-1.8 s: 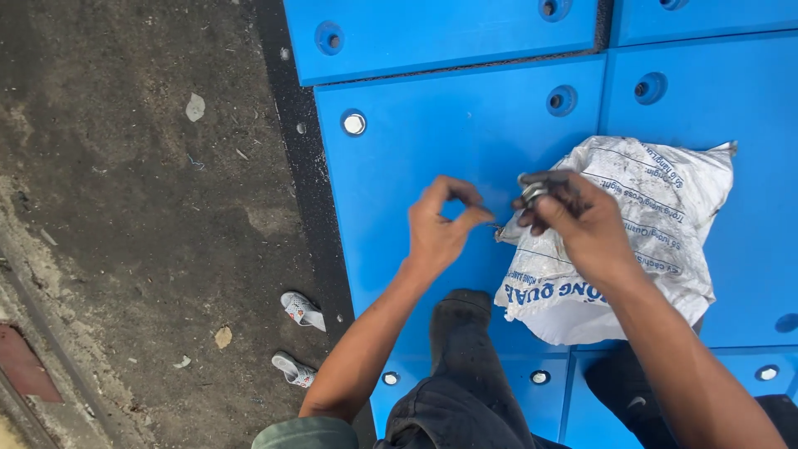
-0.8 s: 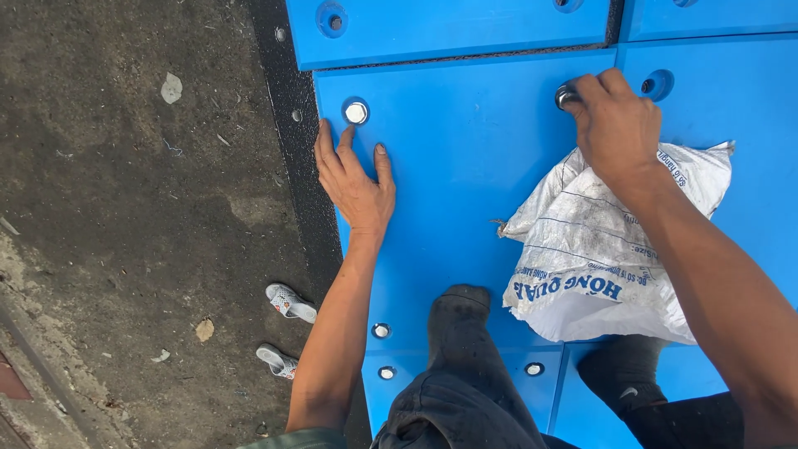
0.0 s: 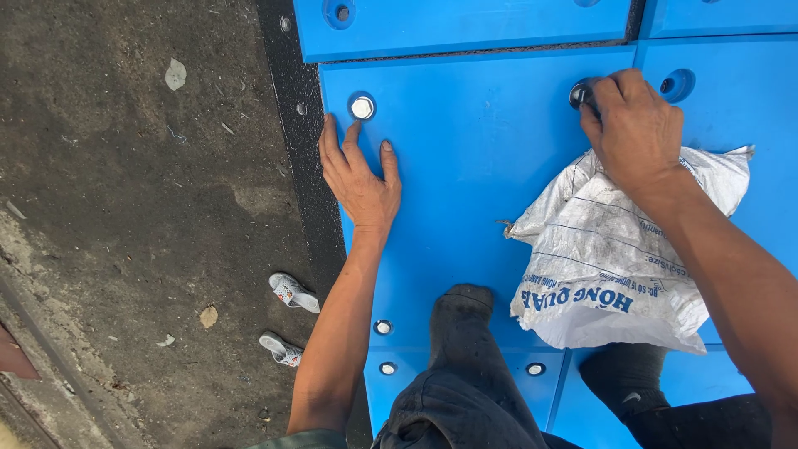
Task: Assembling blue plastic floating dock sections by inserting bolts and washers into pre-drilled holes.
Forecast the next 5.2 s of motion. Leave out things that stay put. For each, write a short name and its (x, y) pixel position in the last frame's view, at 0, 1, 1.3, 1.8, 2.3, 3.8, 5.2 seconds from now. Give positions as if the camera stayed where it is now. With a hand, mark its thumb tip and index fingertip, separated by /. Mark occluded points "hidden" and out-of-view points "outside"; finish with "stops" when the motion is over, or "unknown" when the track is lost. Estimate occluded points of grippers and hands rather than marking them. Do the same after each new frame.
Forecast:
left hand: (386, 144)/(353, 123) (385, 145)/(354, 124) (383, 146)/(351, 126) (384, 146)/(350, 124) (389, 145)/(356, 125) (413, 158)/(374, 133) (358, 244)/(368, 221)
right hand: (581, 109)/(595, 98) (582, 119)/(606, 99) (567, 101)/(605, 100) (570, 107)/(607, 96) (567, 91)/(594, 93) (651, 97)/(674, 112) (590, 158)/(587, 150)

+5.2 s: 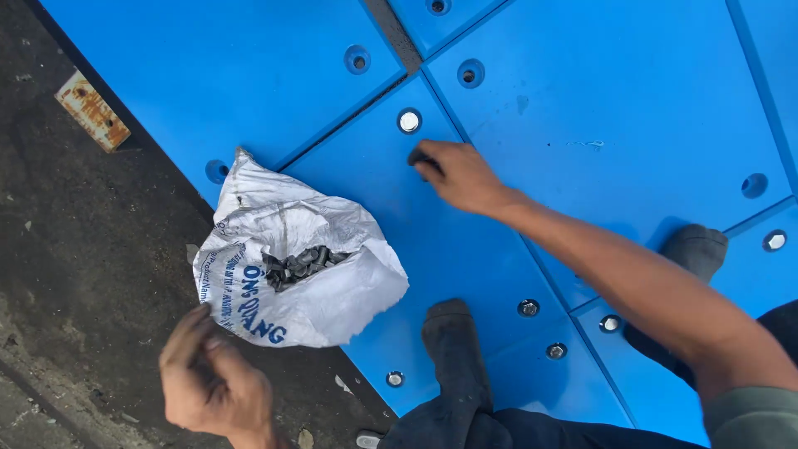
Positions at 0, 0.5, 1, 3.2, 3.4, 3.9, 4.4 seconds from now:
white woven sack of bolts: (297, 259) (274, 252) (292, 253) (297, 247) stops
steel hex bolt: hidden hidden hidden (325, 284) (366, 287) (446, 242) (471, 237)
bunch of flat steel washers: hidden hidden hidden hidden (448, 206) (414, 197) (414, 197)
steel lock washer: hidden hidden hidden hidden hidden (434, 197) (485, 223)
left hand: (223, 333)/(219, 314) (334, 235)/(315, 219) (343, 243)/(311, 228) (300, 251)/(309, 255) (374, 265)/(370, 268) (455, 250)/(442, 238) (465, 243)/(466, 232)

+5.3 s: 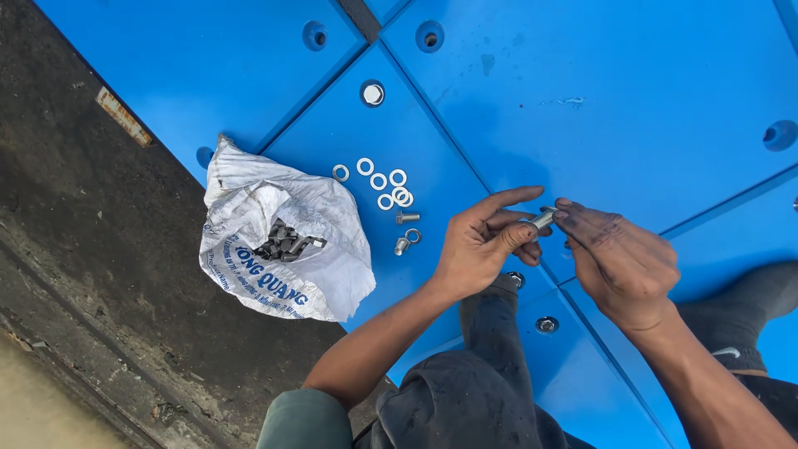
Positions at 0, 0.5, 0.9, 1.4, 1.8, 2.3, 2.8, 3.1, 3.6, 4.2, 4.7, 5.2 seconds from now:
steel hex bolt: (541, 221) (550, 212) (543, 231) (497, 243) (513, 244) (547, 273) (568, 267) (572, 247) (571, 244) (569, 247) (564, 250) (564, 253)
left hand: (528, 233)/(535, 195) (549, 231)/(545, 202) (542, 219)/(537, 219) (423, 117)/(422, 109) (476, 156)/(468, 143) (541, 275)/(540, 265) (531, 268)/(531, 252) (502, 245)/(504, 232) (496, 219)/(500, 205) (502, 220)/(517, 201) stops
right hand: (568, 222)/(562, 210) (553, 241)/(572, 213) (544, 248)/(545, 228) (534, 264)/(541, 239) (504, 259)/(510, 242) (545, 290)/(550, 256) (567, 281)/(576, 262) (570, 260)/(579, 241) (574, 260)/(579, 250) (567, 259)/(577, 252) (571, 259)/(575, 256) (567, 251)/(585, 255)

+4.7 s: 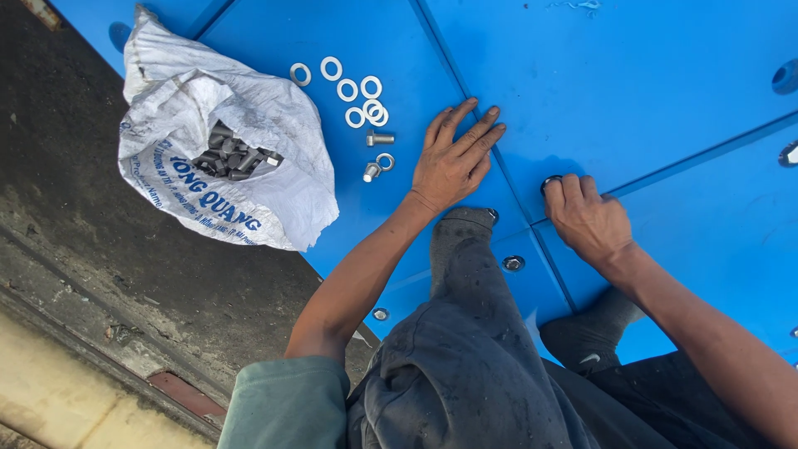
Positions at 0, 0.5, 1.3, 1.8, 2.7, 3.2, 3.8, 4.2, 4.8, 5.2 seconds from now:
steel hex bolt: (372, 172) (372, 172) (372, 172) (367, 183) (371, 196) (422, 183) (443, 166) (478, 82) outside outside
steel lock washer: (385, 161) (385, 161) (385, 161) (385, 161) (451, 202) (421, 194) (444, 177) hidden hidden hidden
left hand: (487, 150)/(503, 126) (487, 150)/(503, 128) (409, 204)/(390, 194) (374, 187)/(362, 179) (385, 185)/(377, 176) (423, 198)/(422, 166) (442, 186)/(438, 163) (391, 6)/outside outside outside
right hand: (555, 195)/(559, 193) (550, 187)/(569, 192) (548, 196)/(567, 195) (548, 201)/(573, 199) (461, 197)/(451, 184) (469, 167)/(478, 159) (457, 177)/(462, 161) (478, 101)/(476, 80) outside outside

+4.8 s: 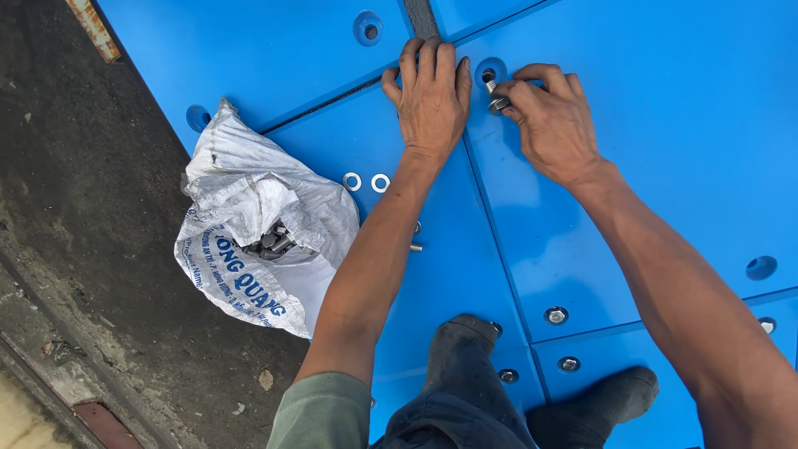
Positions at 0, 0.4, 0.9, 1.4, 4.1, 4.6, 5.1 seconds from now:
steel hex bolt: (495, 95) (488, 87) (493, 82) (535, 105) (689, 384) (689, 384) (691, 396)
right hand: (508, 104)/(506, 94) (496, 98)/(495, 91) (514, 80)/(509, 72) (568, 77)/(556, 90) (756, 283)/(768, 272) (739, 367)/(726, 344) (690, 413)/(668, 389)

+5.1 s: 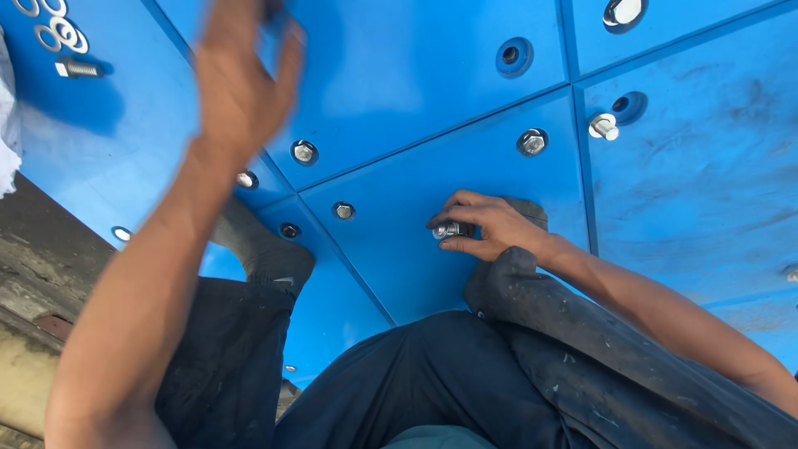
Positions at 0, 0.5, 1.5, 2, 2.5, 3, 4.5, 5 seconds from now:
steel hex bolt: (449, 229) (464, 197) (543, 129) (512, 61) (508, 63) (506, 66) hidden hidden
steel hex bolt: (77, 69) (77, 69) (77, 69) (77, 69) (77, 69) (77, 69) (45, 64) outside
right hand: (444, 247)/(431, 225) (455, 214)/(459, 183) (539, 151)/(554, 117) (524, 80)/(522, 60) (526, 64)/(516, 62) (507, 79)/(543, 69) (587, 58)/(620, 68) (530, 69)/(553, 61)

